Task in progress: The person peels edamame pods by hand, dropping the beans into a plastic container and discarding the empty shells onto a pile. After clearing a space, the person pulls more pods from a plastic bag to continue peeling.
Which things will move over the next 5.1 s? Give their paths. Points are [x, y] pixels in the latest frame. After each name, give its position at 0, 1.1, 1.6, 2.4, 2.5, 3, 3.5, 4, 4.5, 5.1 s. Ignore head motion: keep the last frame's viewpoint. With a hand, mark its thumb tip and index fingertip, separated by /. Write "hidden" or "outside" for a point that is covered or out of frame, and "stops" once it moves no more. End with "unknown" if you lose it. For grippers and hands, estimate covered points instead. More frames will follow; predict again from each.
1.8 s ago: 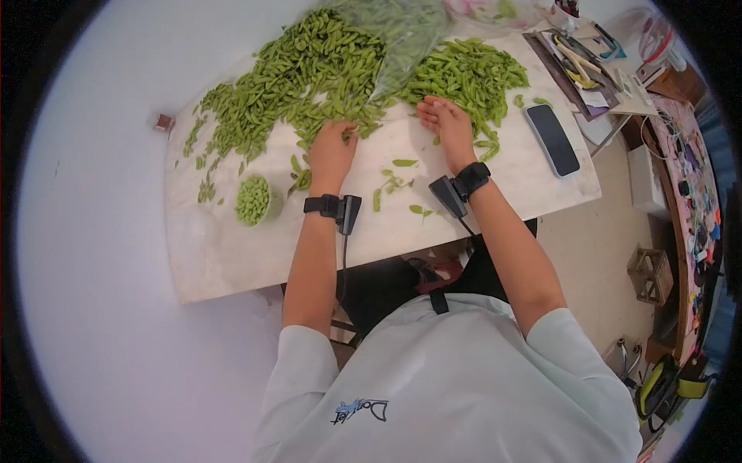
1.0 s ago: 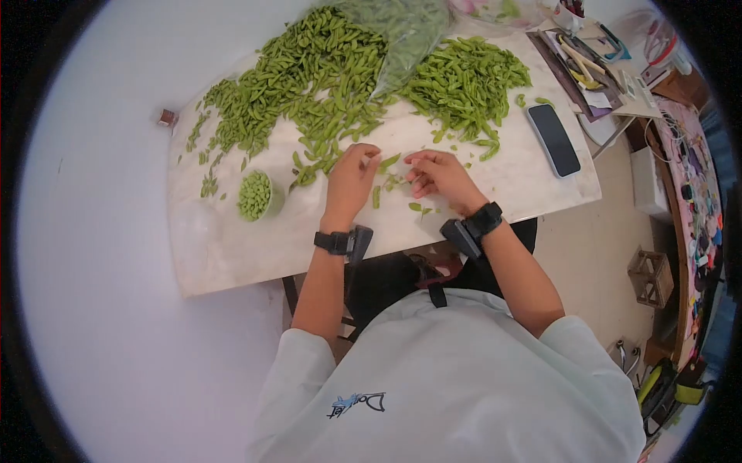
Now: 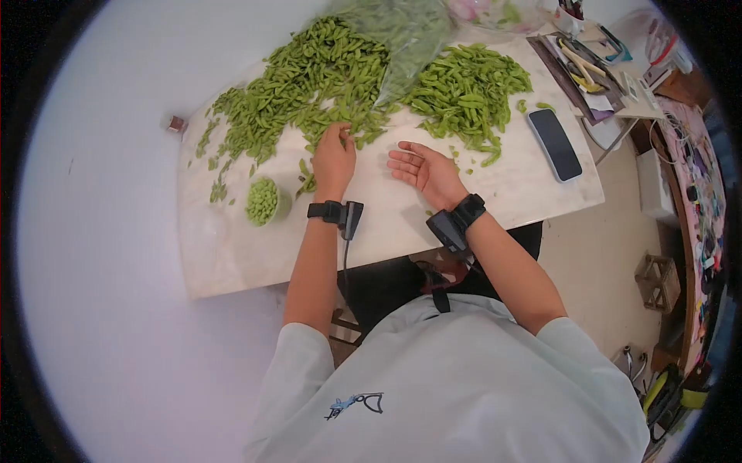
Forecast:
green edamame pod: [344, 134] [382, 156] [391, 158] [387, 160] [384, 161] [384, 157] [383, 160] [386, 161] [389, 158] [391, 154]
left hand: [351, 138]/[348, 136] [377, 156]/[377, 156] [385, 163]/[383, 161] [384, 156]/[382, 156] [380, 153]/[378, 153] [381, 154]/[380, 154] [378, 154]/[380, 155] [381, 157]/[384, 156] [384, 161]/[389, 151] [387, 162]/[387, 153]
right hand: [417, 144]/[399, 147] [392, 151]/[387, 156] [399, 150]/[401, 159] [397, 151]/[396, 156] [394, 156]/[393, 158] [393, 155]/[387, 159] [385, 161]/[389, 175] [391, 162]/[396, 179] [393, 156]/[397, 173] [393, 160]/[403, 175]

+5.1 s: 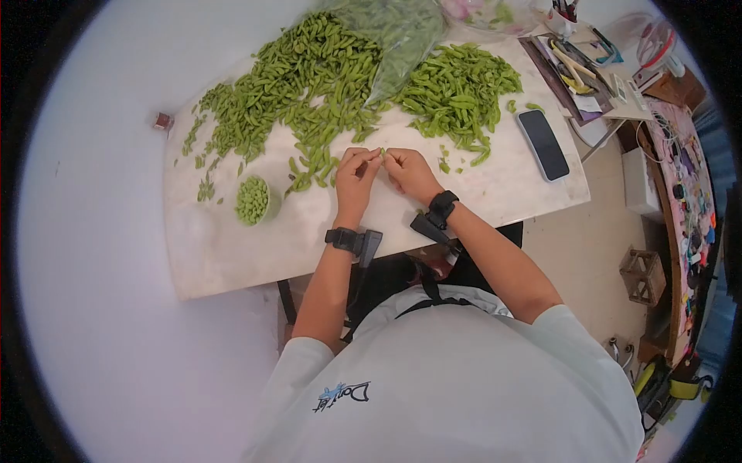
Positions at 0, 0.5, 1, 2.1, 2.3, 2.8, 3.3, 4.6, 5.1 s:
left hand: [378, 161]/[378, 152] [381, 164]/[378, 158] [379, 167]/[375, 162] [243, 198]/[241, 182] [329, 174]/[336, 163] [374, 166]/[375, 157] [374, 165]/[378, 158] [239, 194]/[237, 189] [326, 148]/[323, 140]
right hand: [385, 159]/[394, 174] [388, 154]/[392, 173] [385, 156]/[391, 174] [385, 157]/[393, 174] [383, 160]/[387, 178] [381, 168]/[387, 178] [379, 171]/[388, 175] [384, 165]/[386, 176] [387, 152]/[382, 158]

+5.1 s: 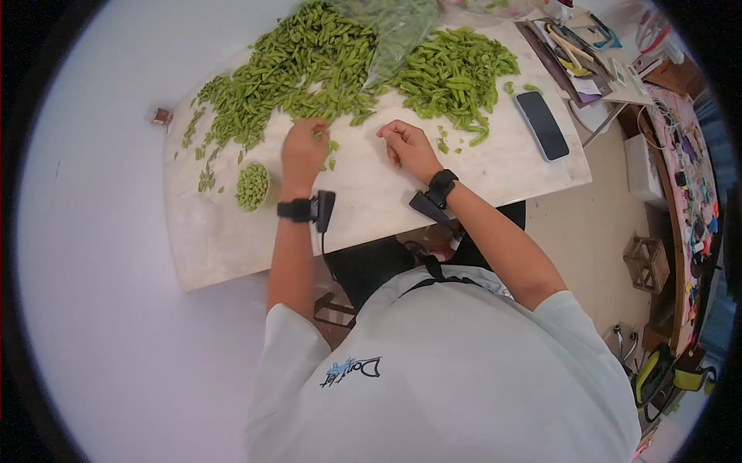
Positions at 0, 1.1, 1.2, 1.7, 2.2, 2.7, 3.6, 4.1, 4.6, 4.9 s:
green edamame pod: hidden [368, 133] [368, 134] [367, 140] [371, 146] [370, 136] [358, 112] [364, 110] stops
left hand: [324, 132]/[321, 123] [372, 134]/[372, 128] [372, 137]/[371, 129] [368, 139]/[368, 133] [371, 148]/[369, 141] [375, 140]/[372, 127] [356, 109]/[358, 106] [364, 111]/[364, 103] [369, 114]/[367, 113] [368, 113]/[372, 112]
right hand: [385, 133]/[380, 139] [380, 144]/[387, 154] [380, 145]/[386, 154] [377, 146]/[380, 152] [381, 145]/[384, 154] [382, 141]/[388, 157] [365, 115]/[368, 128] [375, 110]/[382, 129] [377, 114]/[387, 132] [408, 83]/[403, 93]

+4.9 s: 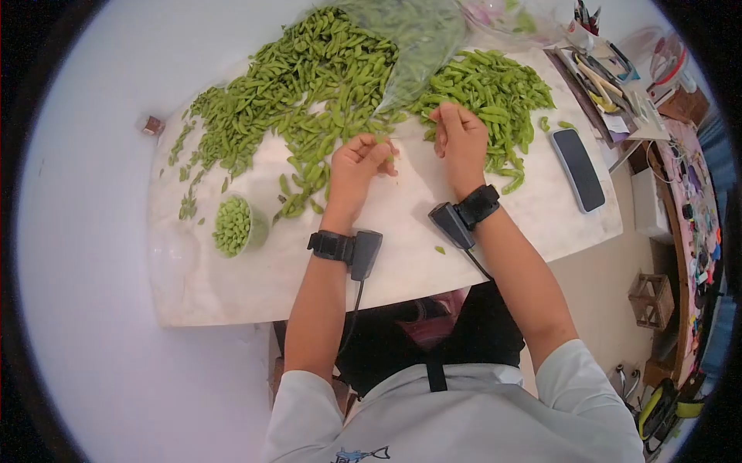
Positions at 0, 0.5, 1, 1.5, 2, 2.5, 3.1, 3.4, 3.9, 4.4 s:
green edamame pod: [384, 144] [379, 145] [381, 151] [384, 162] [381, 152] [381, 154] [378, 153] [385, 156] [388, 146] [385, 142]
left hand: [384, 144]/[388, 143] [367, 136]/[376, 132] [372, 137]/[378, 136] [384, 146]/[388, 142] [387, 154]/[389, 149] [388, 158]/[384, 151] [384, 159]/[383, 150] [381, 159]/[384, 147] [381, 147]/[379, 137] [378, 147]/[375, 134]
right hand: [438, 109]/[430, 122] [394, 141]/[388, 146] [388, 149]/[385, 156] [389, 162]/[393, 171] [388, 164]/[398, 174] [386, 168]/[391, 163] [388, 165]/[385, 158] [394, 161]/[396, 163] [394, 146]/[400, 156] [390, 149]/[395, 155]

